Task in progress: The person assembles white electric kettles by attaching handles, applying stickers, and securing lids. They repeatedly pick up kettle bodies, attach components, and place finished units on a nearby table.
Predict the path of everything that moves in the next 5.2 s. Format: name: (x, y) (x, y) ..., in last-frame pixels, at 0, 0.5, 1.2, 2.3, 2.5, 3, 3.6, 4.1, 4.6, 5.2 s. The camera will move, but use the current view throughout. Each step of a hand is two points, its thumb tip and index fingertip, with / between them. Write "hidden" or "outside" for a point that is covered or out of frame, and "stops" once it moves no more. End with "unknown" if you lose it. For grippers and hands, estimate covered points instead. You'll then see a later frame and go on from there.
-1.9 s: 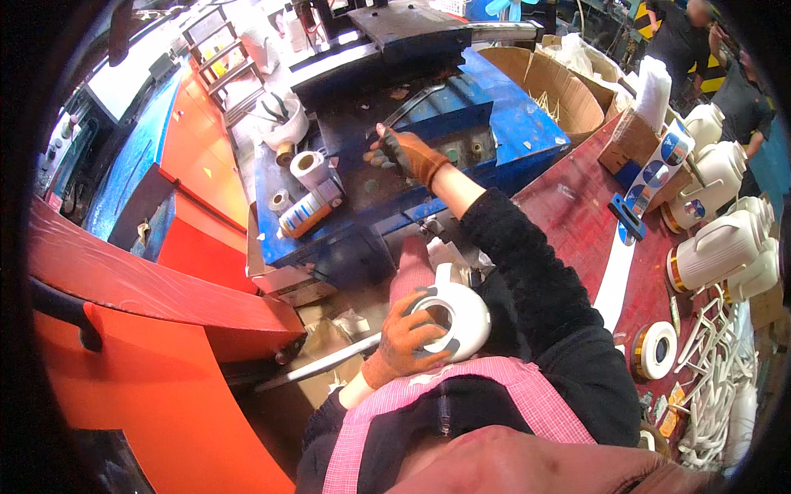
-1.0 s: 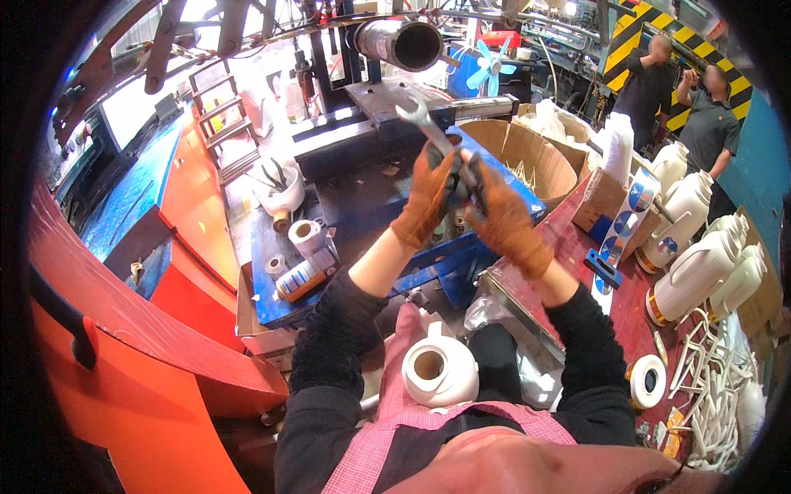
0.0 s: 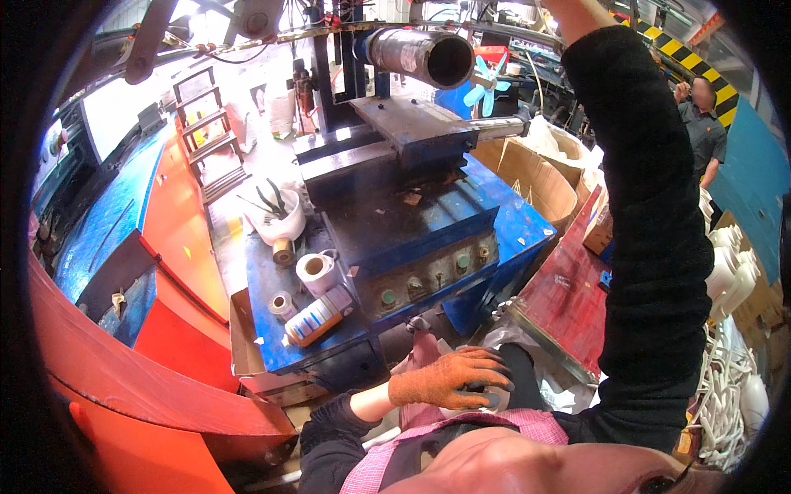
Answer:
white kettle body: (476, 395) (487, 397) (481, 416) (483, 381) (477, 389) (486, 372) (543, 378) (536, 382) (547, 446) (573, 451)
white base ring with gold band: (662, 388) (662, 388) (662, 388) (662, 388) (662, 388) (661, 386) (649, 375) (641, 382) (632, 442) hidden
left hand: (486, 403)/(508, 384) (489, 409)/(510, 391) (490, 427)/(509, 410) (472, 367)/(471, 350) (472, 327)/(473, 313) (427, 305)/(434, 295) (449, 387)/(434, 369) (371, 397)/(360, 370) (532, 443)/(539, 415) (567, 490)/(589, 466)
right hand: outside outside outside (451, 209)/(442, 198) (503, 292)/(492, 269) (637, 409)/(657, 383) (612, 399)/(644, 360) (626, 387)/(638, 362) (597, 409)/(585, 402) (672, 373)/(667, 359)

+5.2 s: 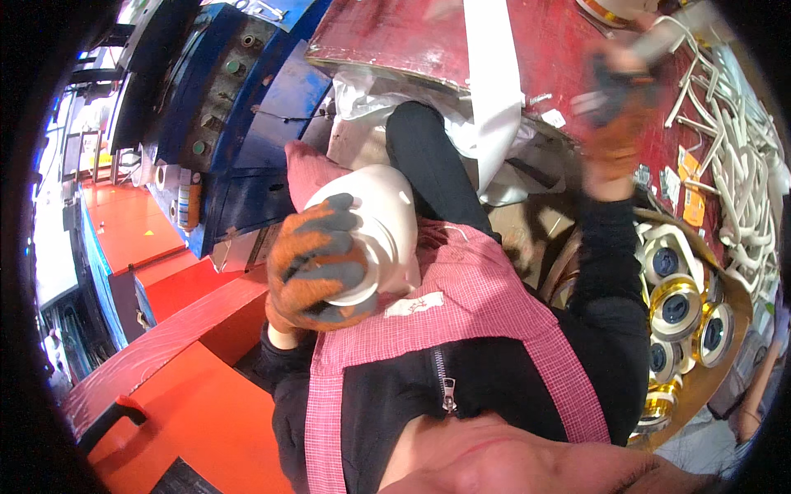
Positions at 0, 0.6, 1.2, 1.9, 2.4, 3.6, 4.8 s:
white kettle body: (365, 232) (324, 267) (316, 272) (680, 118) hidden (714, 70) (714, 70)
white U-shaped handle: (661, 40) (245, 138) (241, 150) (650, 33) hidden (679, 56) (679, 56)
white kettle body: hidden hidden hidden hidden hidden (286, 302) (252, 196)
small knife with yellowish handle: (625, 54) (625, 54) (625, 54) (625, 54) (625, 54) (627, 40) (406, 253)
left hand: (371, 300)/(351, 270) (330, 319)/(287, 293) (279, 227)/(265, 195) (331, 178)/(326, 147) (334, 319)/(328, 318) (279, 296)/(264, 286) (354, 231)/(352, 223)
right hand: (607, 68)/(598, 47) (340, 176)/(347, 146) (381, 281)/(344, 272) unknown

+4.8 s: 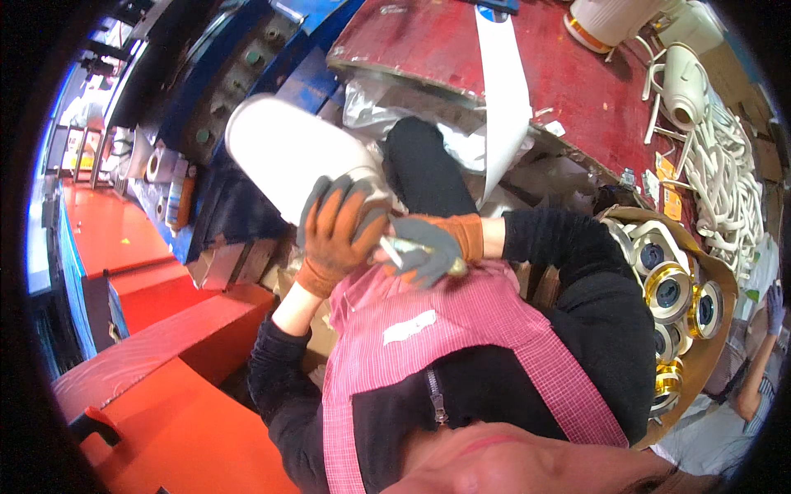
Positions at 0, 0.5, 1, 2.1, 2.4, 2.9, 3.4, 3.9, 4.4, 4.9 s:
white kettle body: (297, 158) outside outside (365, 232) (374, 226) (399, 156) (412, 121) (412, 121) (370, 174) (357, 192)
small knife with yellowish handle: (420, 254) (551, 77) (607, 65) stops
white strip of round stickers: (504, 89) (504, 89) (504, 89) (504, 89) (504, 89) (504, 89) (506, 73) (519, 120) (509, 105) (509, 105)
round blue and silver sticker: hidden hidden hidden hidden hidden hidden (484, 21) (508, 85) (511, 84) (521, 75)
right hand: (396, 226)/(389, 252) (534, 90)/(532, 77) (441, 125)/(439, 122) (443, 200)/(418, 188) (421, 186)/(410, 178) (462, 78)/(441, 69) (480, 13)/outside (494, 44)/(490, 25) (507, 66)/(506, 50) (514, 61)/(514, 48)

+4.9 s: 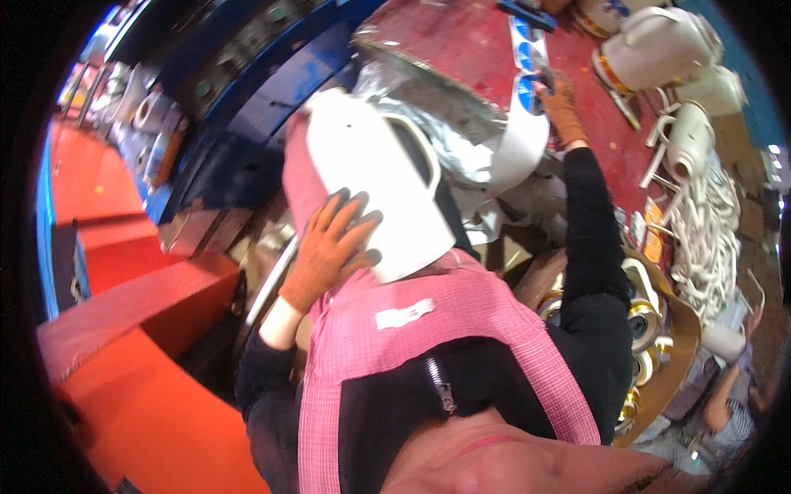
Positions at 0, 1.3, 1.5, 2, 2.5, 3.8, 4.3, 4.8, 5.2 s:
white kettle body: (377, 185) (364, 167) (364, 166) (382, 178) hidden hidden hidden hidden hidden
round blue and silver sticker: (533, 94) (415, 221) (415, 220) hidden hidden hidden hidden hidden hidden
left hand: (366, 261)/(371, 221) (386, 258)/(374, 225) (385, 261)/(386, 232) (400, 255)/(453, 220) (347, 218)/(341, 190) (302, 270)/(289, 266) (299, 346)/(295, 343) (286, 323)/(281, 320) (287, 283)/(284, 277)
right hand: (535, 82)/(539, 69) (430, 199)/(439, 194) (428, 201)/(435, 198) (322, 105)/(321, 94) unknown

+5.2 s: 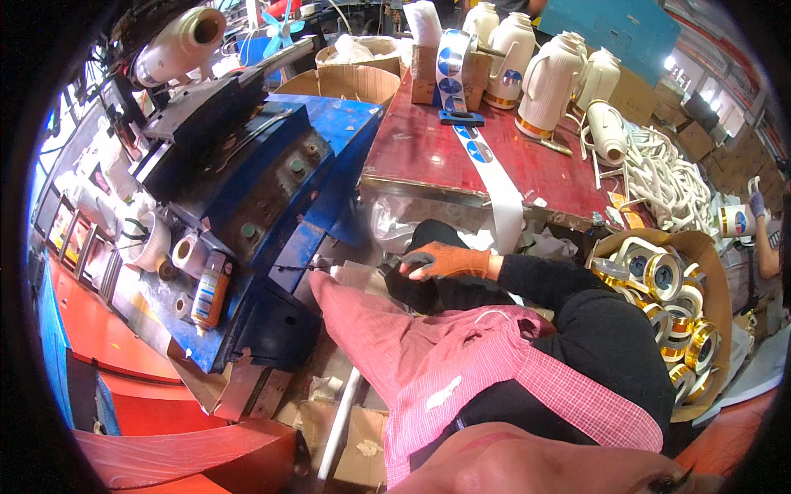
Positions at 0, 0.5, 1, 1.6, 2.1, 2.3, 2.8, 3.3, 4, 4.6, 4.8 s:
small knife with yellowish handle: (552, 146) (552, 146) (552, 146) (552, 146) (552, 146) (545, 150) (431, 252) (468, 301) (536, 166) (553, 161) (553, 161)
white kettle body: hidden hidden hidden (312, 349) (349, 341) (344, 342) (337, 300) (339, 285) (411, 96) (346, 221) (331, 263)
left hand: (356, 423)/(350, 420) (359, 423)/(354, 419) (366, 424)/(360, 420) (385, 387)/(374, 379) (398, 308)/(386, 276) (378, 324)/(369, 292) (406, 291)/(401, 276) (434, 300)/(436, 287) (433, 42)/(389, 5) (403, 191)/(377, 147) (393, 229)/(359, 168)
right hand: (412, 279)/(404, 272) (419, 277)/(412, 268) (415, 286)/(406, 278) (389, 324)/(363, 302) (502, 153)/(501, 148) (544, 158)/(546, 148) (446, 268)/(432, 247) (449, 297)/(448, 311) (528, 169)/(531, 155) (465, 216)/(465, 205) (469, 216)/(470, 205)

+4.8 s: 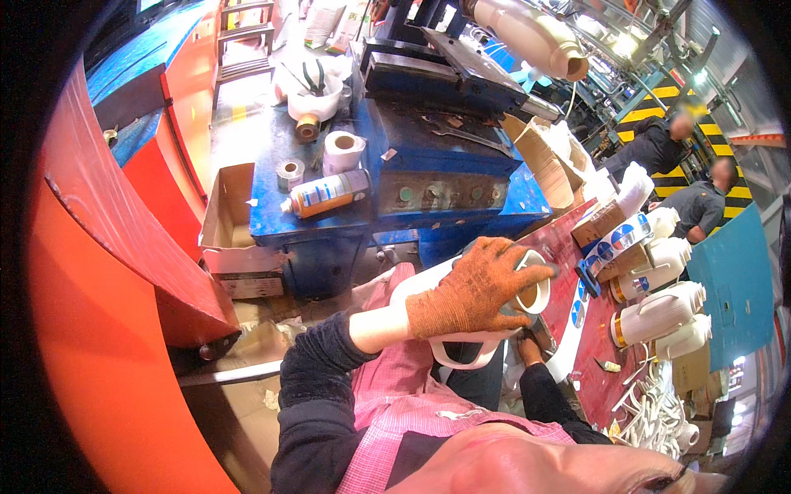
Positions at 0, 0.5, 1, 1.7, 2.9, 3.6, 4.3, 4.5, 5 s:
white kettle body: (463, 300) (495, 328) (521, 340) (519, 347) (454, 354) (469, 357) (468, 355) (471, 350) (462, 350)
round blue and silver sticker: (578, 315) (578, 315) (578, 315) (578, 315) (578, 315) (576, 304) (544, 386) (502, 395) (489, 392)
small white seal ring: hidden (560, 303) (559, 307) (551, 324) hidden hidden hidden hidden hidden
left hand: (522, 325)/(551, 273) (522, 332)/(561, 297) (515, 340)/(558, 316) (523, 342)/(548, 332) (482, 279)/(471, 270) (430, 399)/(453, 374) (431, 410)/(462, 378) (440, 414)/(459, 382) (435, 414)/(452, 401)
right hand: (520, 342)/(528, 335) (559, 325)/(568, 305) (557, 338)/(569, 315) (552, 351)/(553, 335) (565, 297)/(571, 287) (568, 295)/(575, 286) (537, 387)/(535, 383) (499, 390)/(500, 389) (497, 389)/(501, 383)

